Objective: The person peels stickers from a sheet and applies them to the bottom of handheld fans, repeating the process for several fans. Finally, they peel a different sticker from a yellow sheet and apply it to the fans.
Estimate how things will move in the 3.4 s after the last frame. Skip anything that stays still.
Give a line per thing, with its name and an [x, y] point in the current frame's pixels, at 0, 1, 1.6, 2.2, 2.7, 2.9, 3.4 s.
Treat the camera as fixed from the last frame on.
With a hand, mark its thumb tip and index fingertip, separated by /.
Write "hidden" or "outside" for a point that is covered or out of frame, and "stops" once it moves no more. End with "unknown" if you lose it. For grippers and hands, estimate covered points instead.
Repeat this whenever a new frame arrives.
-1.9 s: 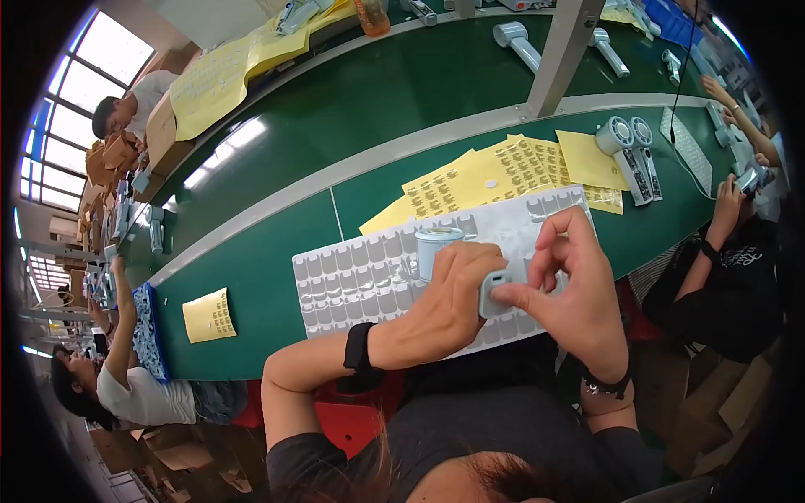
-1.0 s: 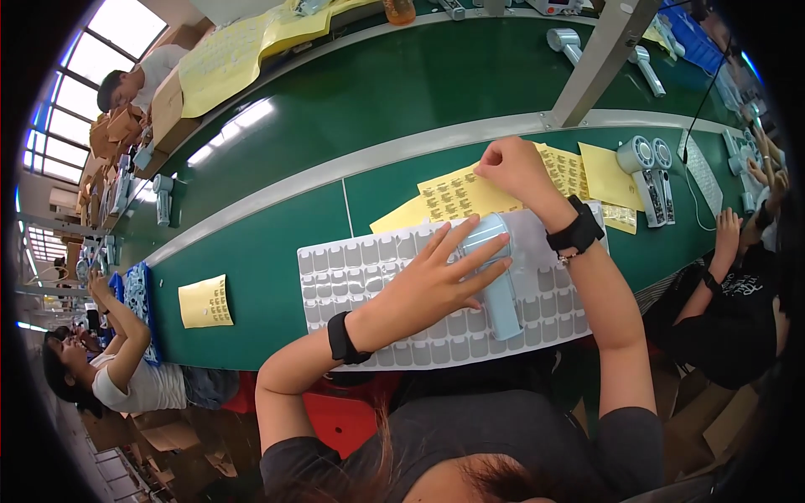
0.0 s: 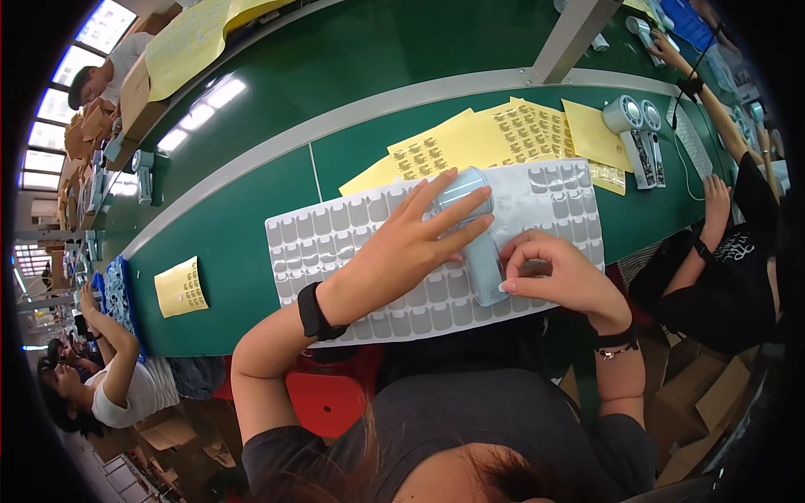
light blue handheld fan: [478, 239] [340, 22] [395, 6] stops
light blue handheld fan: [143, 176] [143, 176] [143, 176] [163, 125] [383, 175] [456, 220] [446, 226]
left hand: [449, 255]/[487, 222] [327, 42]/[359, 24] [182, 186]/[159, 204] [173, 157]/[160, 161] [377, 252]/[398, 222] [449, 299]/[475, 283] [437, 301]/[472, 255]
right hand: [507, 286]/[514, 282] [539, 245]/[543, 243] [538, 245]/[543, 242] [539, 149]/[547, 148] [509, 126]/[519, 129] [512, 128]/[521, 131] [531, 167]/[533, 166]

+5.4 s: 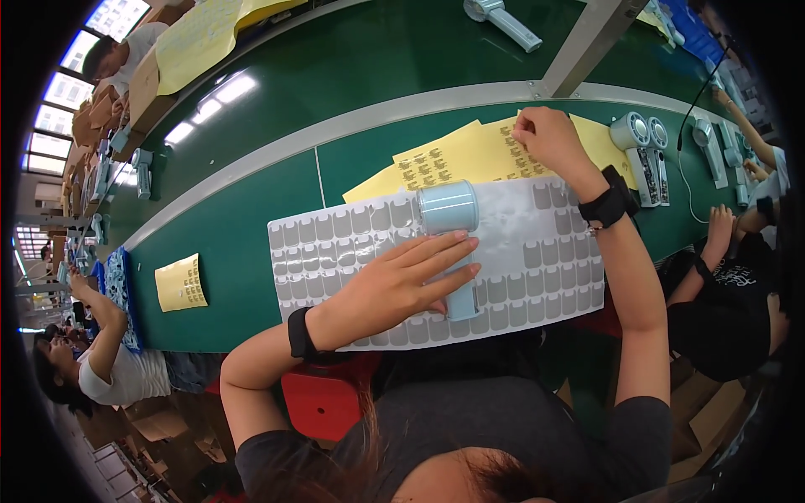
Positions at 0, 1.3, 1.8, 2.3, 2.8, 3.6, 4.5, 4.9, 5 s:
light blue handheld fan: [454, 239] [451, 237] [457, 262] [430, 249] [432, 255] [461, 270] stops
left hand: [441, 312]/[478, 270] [438, 302]/[474, 270] [444, 283]/[475, 251] [446, 274]/[437, 208] [452, 281]/[434, 214] [497, 339]/[492, 247] [509, 328]/[509, 254] [501, 314]/[515, 257] [490, 309]/[515, 267]
right hand: [518, 135]/[527, 131] [502, 262]/[513, 256] [512, 156]/[518, 152] [560, 200]/[557, 191] [552, 196]/[553, 187] [544, 278]/[556, 258] [511, 312]/[527, 285] [509, 313]/[532, 284] [515, 314]/[537, 275]

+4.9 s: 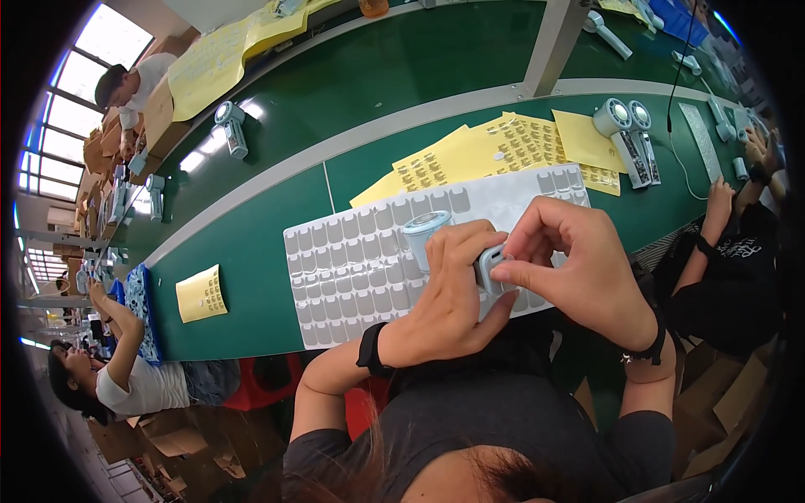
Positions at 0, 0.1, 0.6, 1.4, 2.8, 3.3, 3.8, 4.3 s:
light blue handheld fan: [459, 255] [458, 259] [332, 69] [511, 26] stops
light blue handheld fan: [231, 128] [231, 128] [231, 128] [271, 102] [429, 211] [427, 212] [431, 229] [443, 216]
left hand: [499, 295]/[501, 234] [488, 291]/[501, 243] [356, 112]/[374, 99] [283, 129]/[259, 132] [466, 248]/[456, 199] [464, 251]/[455, 200] [471, 274]/[478, 237] [482, 265]/[493, 218]
right hand: [499, 284]/[518, 256] [507, 287]/[523, 249] [558, 187]/[560, 176] [553, 186]/[557, 178] [474, 226]/[506, 183] [472, 228]/[506, 189] [498, 245]/[503, 211] [506, 160]/[509, 157]

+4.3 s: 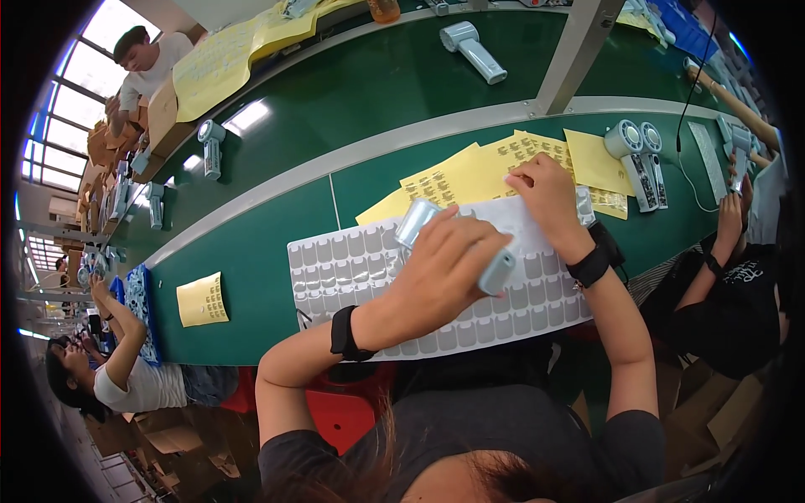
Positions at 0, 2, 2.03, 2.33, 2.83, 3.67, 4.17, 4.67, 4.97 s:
light blue handheld fan: [455, 246] hidden hidden [457, 273] [456, 277] [441, 71] stops
light blue handheld fan: [211, 148] [211, 148] [211, 148] [211, 148] [211, 148] [211, 148] [393, 146] [486, 241] [470, 248]
right hand: [516, 177]/[519, 175] [518, 162]/[527, 160] [518, 163]/[527, 161] [522, 173]/[531, 175] [493, 311]/[500, 304] [558, 248]/[561, 247] [563, 249]/[567, 246] [545, 180]/[550, 176] [524, 176]/[529, 171]

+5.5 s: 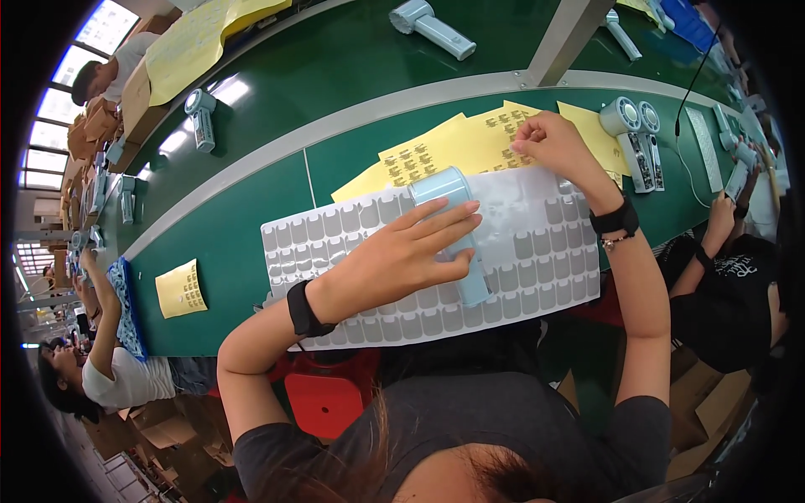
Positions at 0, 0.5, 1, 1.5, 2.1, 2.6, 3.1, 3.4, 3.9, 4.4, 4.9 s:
light blue handheld fan: [201, 119] [201, 119] [201, 119] [201, 119] [272, 141] [383, 251] [380, 257] [372, 265] stops
right hand: [516, 151]/[521, 145] [520, 151]/[526, 150] [492, 284]/[499, 280] [499, 283]/[507, 278] [521, 133]/[531, 132] [521, 133]/[530, 132] [522, 128]/[531, 126] [487, 139]/[471, 134] [501, 144]/[506, 129] [500, 157]/[504, 140] [521, 125]/[529, 123]

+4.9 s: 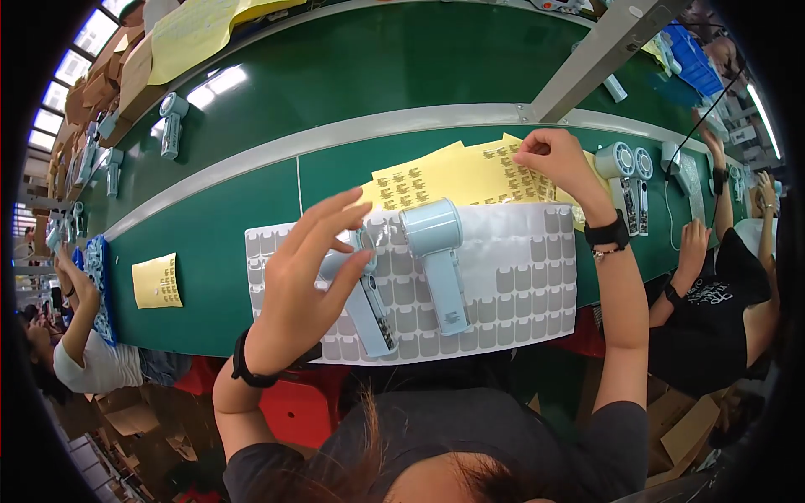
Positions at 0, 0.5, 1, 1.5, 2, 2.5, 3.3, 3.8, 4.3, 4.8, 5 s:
light blue handheld fan: [171, 123] [171, 123] [171, 123] [171, 123] [171, 123] [275, 84] [343, 144] [368, 144] [363, 145] stops
light blue handheld fan: [113, 171] [113, 171] [113, 171] [113, 171] [113, 171] [113, 171] [113, 171] [113, 171] [113, 171] [168, 120] [182, 105]
left hand: [364, 252]/[369, 204] [364, 309]/[376, 280] [361, 317]/[381, 292] [368, 317]/[386, 295] [251, 120]/[220, 111] [274, 122]/[264, 108] [318, 170]/[343, 147] [358, 174]/[365, 147] [355, 175]/[360, 148] [182, 134]/[161, 144] [183, 129]/[168, 133]
right hand: [516, 158]/[524, 156] [514, 160]/[521, 158] [434, 335]/[444, 328] [396, 334]/[400, 328] [543, 171]/[548, 171] [523, 150]/[530, 153] [509, 148]/[513, 148] [385, 167]/[394, 171] [384, 172]/[394, 168] [524, 131]/[531, 134] [527, 149]/[534, 151]

